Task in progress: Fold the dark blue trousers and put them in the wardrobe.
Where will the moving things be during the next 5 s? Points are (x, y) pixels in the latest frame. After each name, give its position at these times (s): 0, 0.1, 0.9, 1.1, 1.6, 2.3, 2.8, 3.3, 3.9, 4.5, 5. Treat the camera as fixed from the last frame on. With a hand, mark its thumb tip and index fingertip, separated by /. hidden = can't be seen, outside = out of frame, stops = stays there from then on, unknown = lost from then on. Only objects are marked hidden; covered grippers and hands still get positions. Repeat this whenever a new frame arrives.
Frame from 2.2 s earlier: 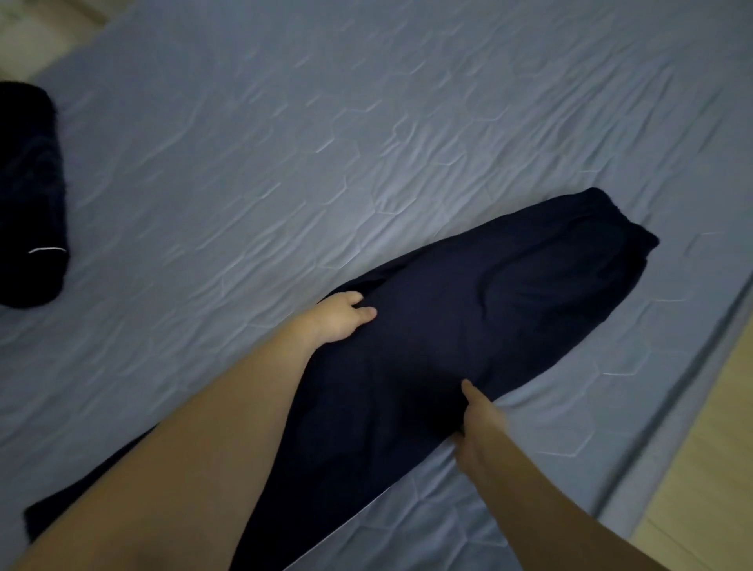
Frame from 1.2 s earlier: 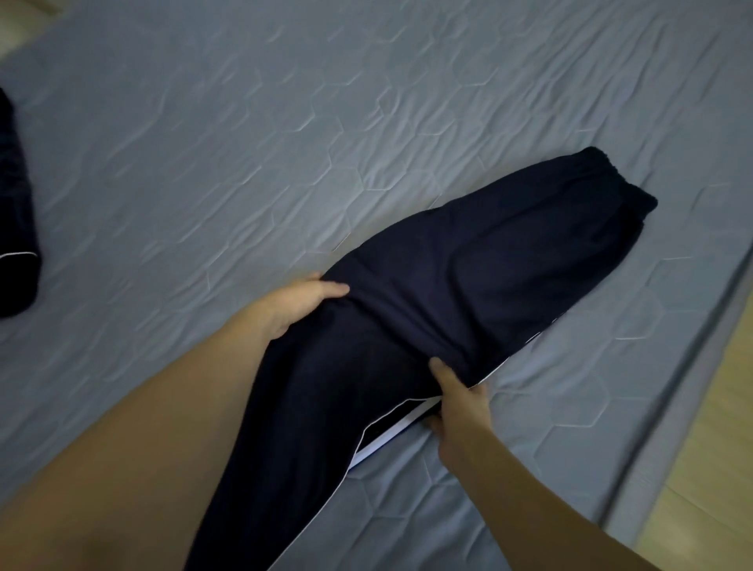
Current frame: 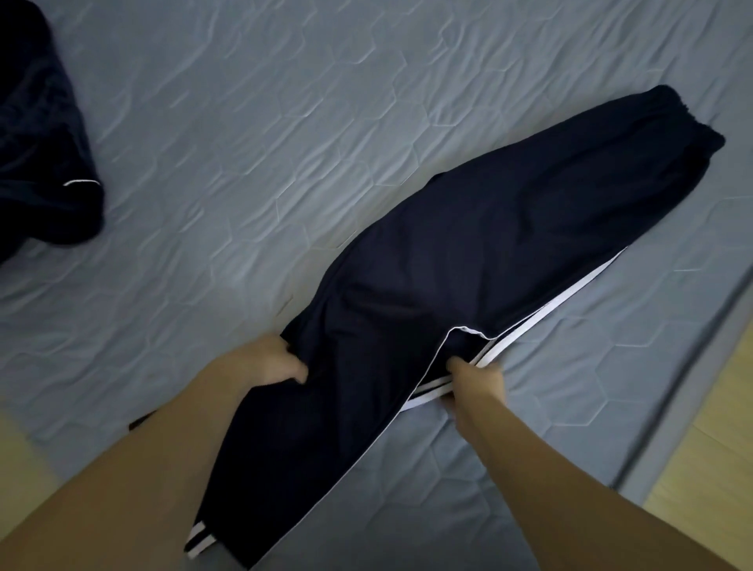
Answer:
dark blue trousers with white stripes: (412, 288) (417, 285) (407, 311) (391, 314) (387, 338) (330, 373) (517, 262) (558, 238) (540, 228) (507, 291) (425, 412)
left hand: (305, 383)/(295, 367) (281, 394)/(272, 389) (178, 413)/(176, 422) (180, 418)/(182, 424) (177, 459)/(184, 454) outside (444, 177)/(450, 171) (585, 119)/(553, 103) (454, 245)/(436, 238) (374, 310)/(369, 308) (293, 433)/(281, 435)
right hand: (449, 367)/(452, 363) (414, 391)/(417, 388) (351, 462)/(381, 449) (304, 425)/(319, 428) (239, 507)/(244, 518) outside (553, 339)/(566, 348) (708, 210)/(682, 222) (476, 309)/(470, 326) (465, 395)/(462, 410) (381, 566)/outside

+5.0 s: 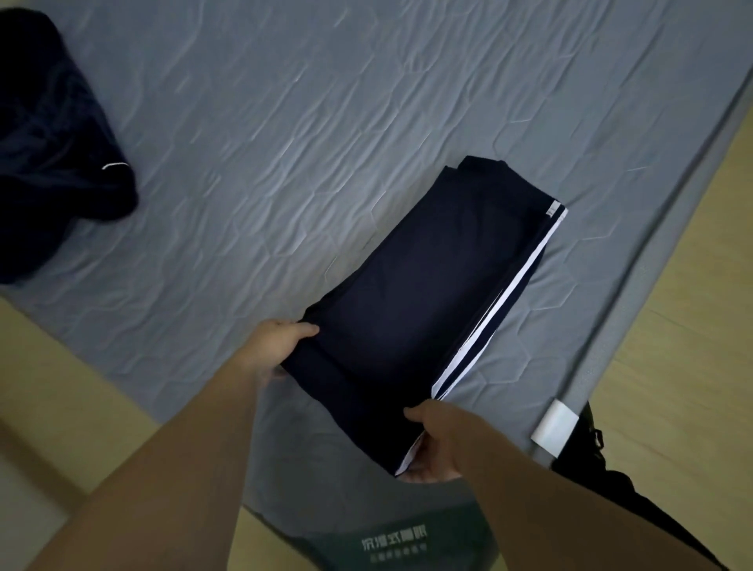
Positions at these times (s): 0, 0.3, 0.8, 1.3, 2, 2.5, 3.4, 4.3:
dark blue trousers with white stripes: (424, 306) (459, 269) (500, 226) (448, 231) hidden hidden hidden hidden
left hand: (321, 332)/(311, 338) (359, 265)/(364, 266) (491, 175)/(444, 163) (403, 153)/(387, 183) unknown
right hand: (400, 418)/(397, 436) (457, 373)/(445, 371) (557, 224)/(553, 232) (496, 182)/(479, 209) unknown

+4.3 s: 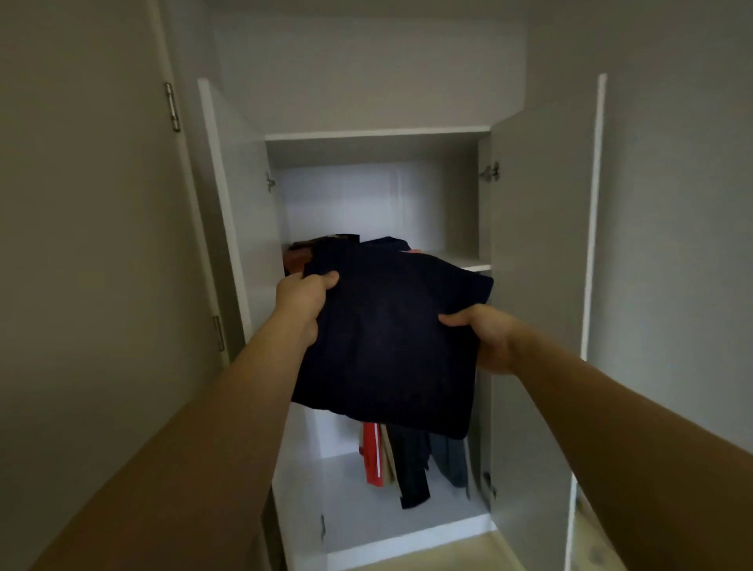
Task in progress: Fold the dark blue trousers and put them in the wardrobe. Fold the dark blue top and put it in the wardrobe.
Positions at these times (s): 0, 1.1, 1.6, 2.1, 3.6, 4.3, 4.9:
dark blue trousers with white stripes: (391, 338) (391, 214) (389, 235) (387, 252) hidden hidden hidden
right hand: (435, 322)/(430, 317) (406, 193)/(408, 198) unknown

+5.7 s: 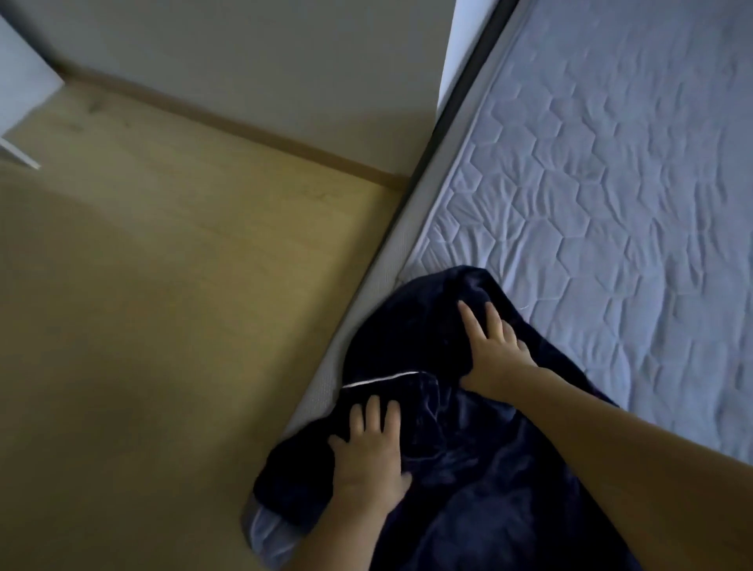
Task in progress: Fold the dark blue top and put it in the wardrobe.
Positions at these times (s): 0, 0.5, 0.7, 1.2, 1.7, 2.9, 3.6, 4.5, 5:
dark blue velvet top: (459, 453) (514, 488) outside hidden hidden outside outside outside outside
left hand: (409, 467)/(391, 404) (279, 298)/(272, 289) (392, 253)/(408, 219) outside outside outside outside outside outside
right hand: (462, 377)/(464, 300) (546, 326)/(548, 322) (728, 363)/(730, 354) outside outside outside outside outside outside

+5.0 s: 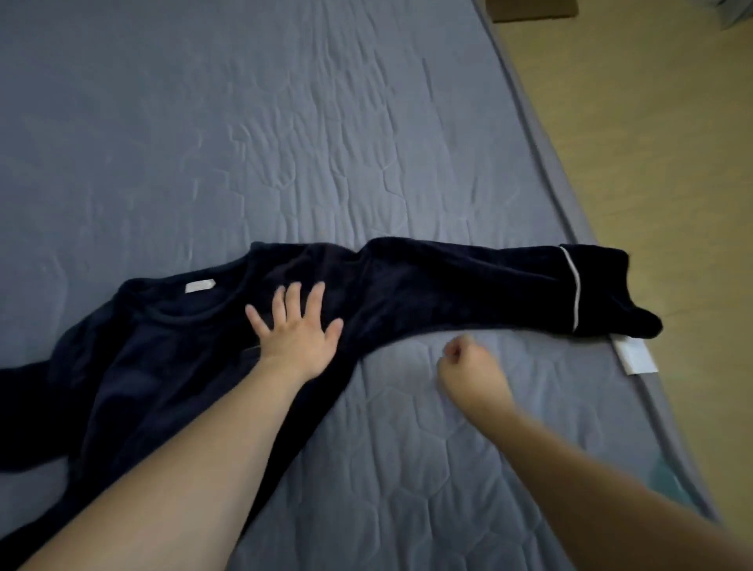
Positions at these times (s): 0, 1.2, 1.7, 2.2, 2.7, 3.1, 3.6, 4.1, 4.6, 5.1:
dark blue velvet top: (206, 406) (108, 498) (198, 476) (191, 462) (213, 476) (220, 464) (218, 482) (236, 472) (224, 472) (168, 495)
left hand: (337, 315)/(317, 280) (49, 547)/outside (86, 565)/(84, 530) (328, 428)/(343, 415) (383, 472)/(397, 442) outside/(349, 537) outside (272, 563)/(278, 496) outside outside
right hand: (447, 362)/(447, 355) (150, 441)/(121, 462) (386, 492)/(383, 497) (310, 563)/(312, 527) outside outside outside outside/(449, 560) (142, 543)/(161, 530) (100, 549)/(122, 526)

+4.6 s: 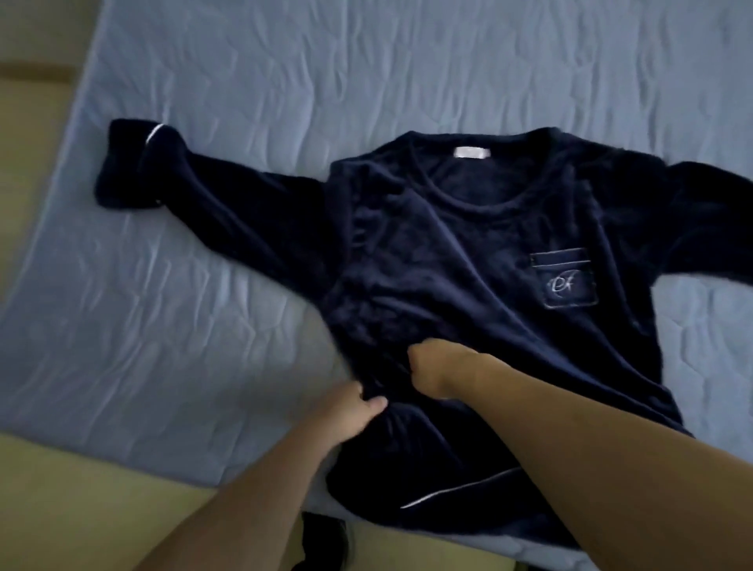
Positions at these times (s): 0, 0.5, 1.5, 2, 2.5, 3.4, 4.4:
dark blue velvet top: (494, 336) (473, 336) (408, 283) (354, 224) (372, 243) (456, 278) (456, 267)
left hand: (386, 397)/(373, 396) (360, 458)/(339, 444) (190, 174)/(187, 180) (96, 165)/(115, 162) (125, 243)/(142, 246) (371, 184)/(361, 154) (435, 184)/(430, 158)
right hand: (417, 369)/(417, 365) (379, 361)/(383, 349) (366, 174)/(371, 167) (251, 217)/(256, 178) (254, 207)/(263, 173) (517, 171)/(523, 141) (488, 190)/(492, 161)

